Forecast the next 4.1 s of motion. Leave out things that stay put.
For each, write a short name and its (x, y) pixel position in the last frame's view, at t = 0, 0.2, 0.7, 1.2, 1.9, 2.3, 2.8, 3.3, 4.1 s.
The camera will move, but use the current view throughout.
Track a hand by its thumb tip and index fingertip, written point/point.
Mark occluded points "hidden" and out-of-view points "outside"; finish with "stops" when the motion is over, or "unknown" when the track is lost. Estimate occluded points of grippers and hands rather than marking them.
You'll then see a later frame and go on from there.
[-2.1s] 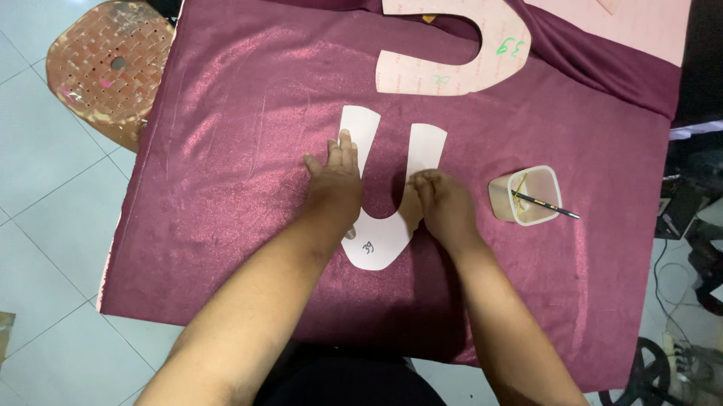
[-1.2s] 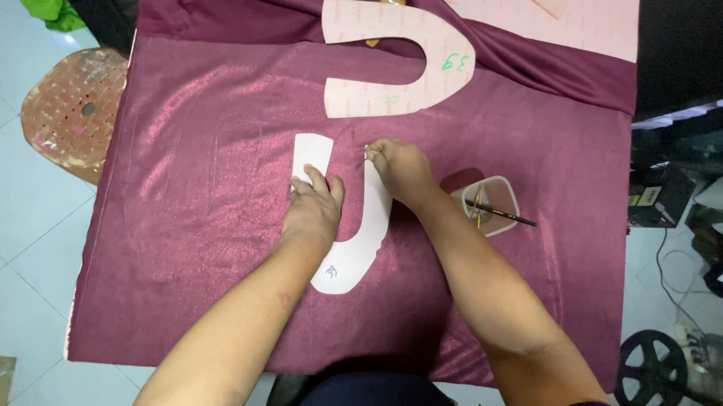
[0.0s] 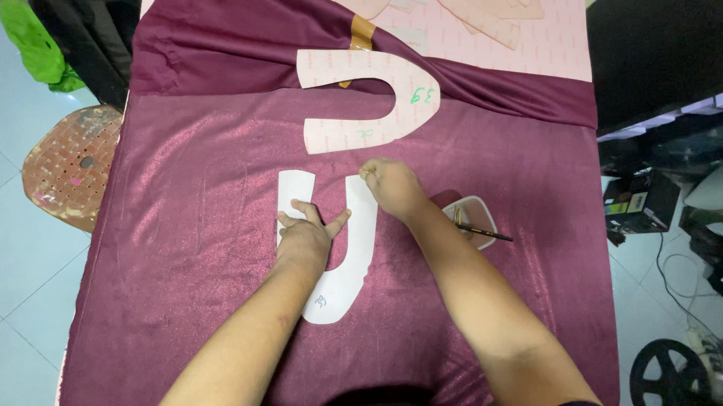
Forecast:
small thin marking stick: (364, 173) (361, 173) (373, 175) (384, 177) (379, 196) (372, 233) (374, 201) (377, 194) (366, 269)
left hand: (301, 246)/(347, 206) (300, 242)/(347, 207) (300, 243)/(346, 206) (297, 242)/(345, 206) (295, 242)/(344, 205) (321, 280)/(343, 209) (328, 283)/(343, 207) (328, 280)/(343, 204) (332, 277)/(346, 201)
right hand: (367, 173)/(363, 172) (362, 177)/(357, 174) (374, 175)/(372, 175) (385, 176)/(384, 175) (377, 194)/(375, 193) (372, 237)/(372, 234) (376, 202)/(374, 199) (377, 198)/(377, 198) (367, 273)/(365, 268)

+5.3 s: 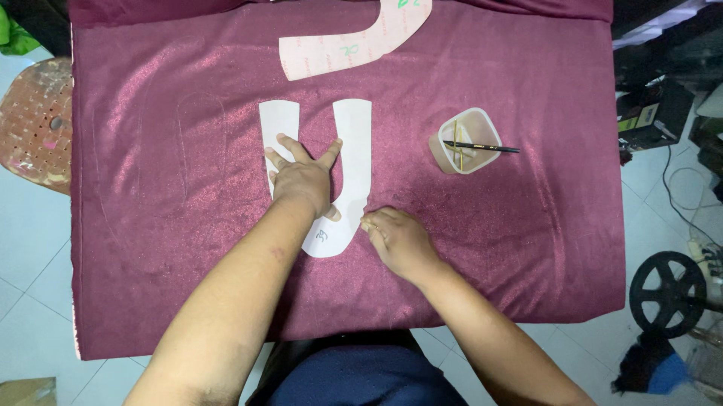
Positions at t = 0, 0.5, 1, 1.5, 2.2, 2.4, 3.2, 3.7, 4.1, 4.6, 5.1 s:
small thin marking stick: (367, 223) (368, 218) (362, 228) (351, 243) (357, 237) (331, 244) (325, 233) (310, 216) (365, 222) (313, 214) (298, 186)
left hand: (332, 223)/(339, 139) (338, 221)/(327, 136) (337, 215)/(310, 164) (337, 213)/(309, 168) (328, 227)/(310, 172) (328, 228)/(310, 170) (321, 217)/(314, 176) (312, 205)/(313, 177) (316, 203)/(316, 183) (350, 245)/(340, 228) (346, 240)/(336, 210)
right hand: (368, 224)/(366, 219) (366, 220)/(363, 218) (363, 233)/(360, 229) (352, 248)/(349, 242) (358, 242)/(356, 236) (335, 250)/(330, 244) (327, 237)/(325, 233) (313, 224)/(312, 220) (369, 222)/(366, 219) (320, 208)/(315, 207) (305, 189)/(303, 188)

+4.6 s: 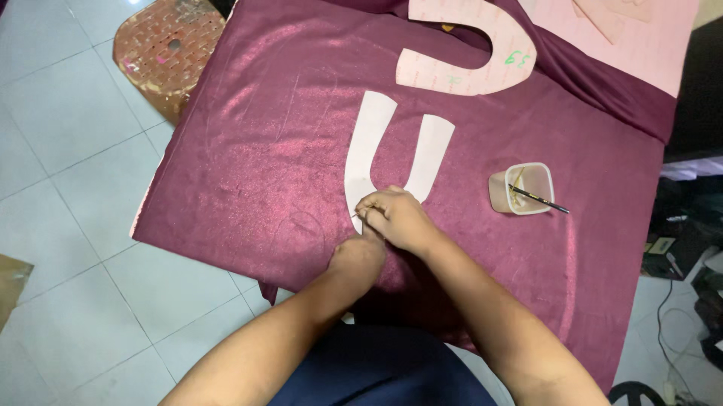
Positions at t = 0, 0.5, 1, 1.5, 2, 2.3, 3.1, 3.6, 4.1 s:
small thin marking stick: (357, 214) (354, 185) (351, 183) (352, 181) (360, 153) (368, 124) (408, 114) (483, 218) (496, 177)
clear plastic container with a brush across it: (523, 189) (523, 189) (523, 189) (523, 189) (523, 189) (523, 189) (523, 189) (523, 189) (513, 154)
left hand: (369, 256)/(365, 237) (370, 250)/(370, 220) (377, 243)/(372, 219) (379, 242)/(375, 220) (379, 247)/(375, 223) (379, 249)/(376, 225) (378, 253)/(376, 228) (347, 242)/(359, 212) (332, 246)/(314, 197)
right hand: (365, 211)/(361, 209) (359, 190)/(357, 189) (357, 176)/(358, 179) (363, 172)/(361, 174) (369, 146)/(368, 147) (379, 114)/(380, 115) (411, 111)/(412, 111) (472, 221)/(479, 202) (488, 175)/(494, 165)

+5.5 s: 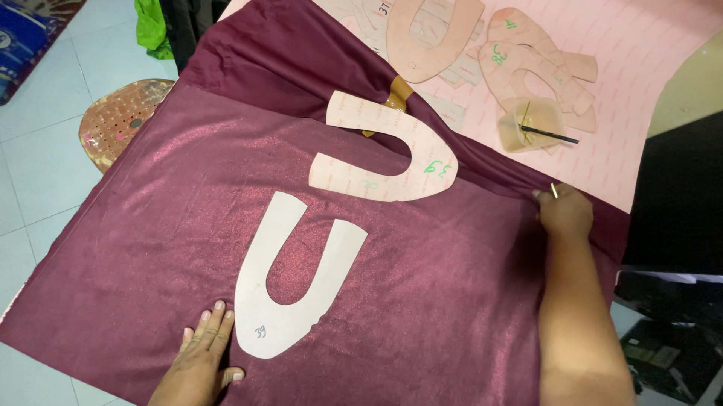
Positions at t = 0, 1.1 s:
small thin marking stick: (554, 191) (375, 209)
left hand: (240, 375)/(230, 310) (259, 355)/(252, 291)
right hand: (535, 193)/(548, 199) (358, 241)/(379, 203)

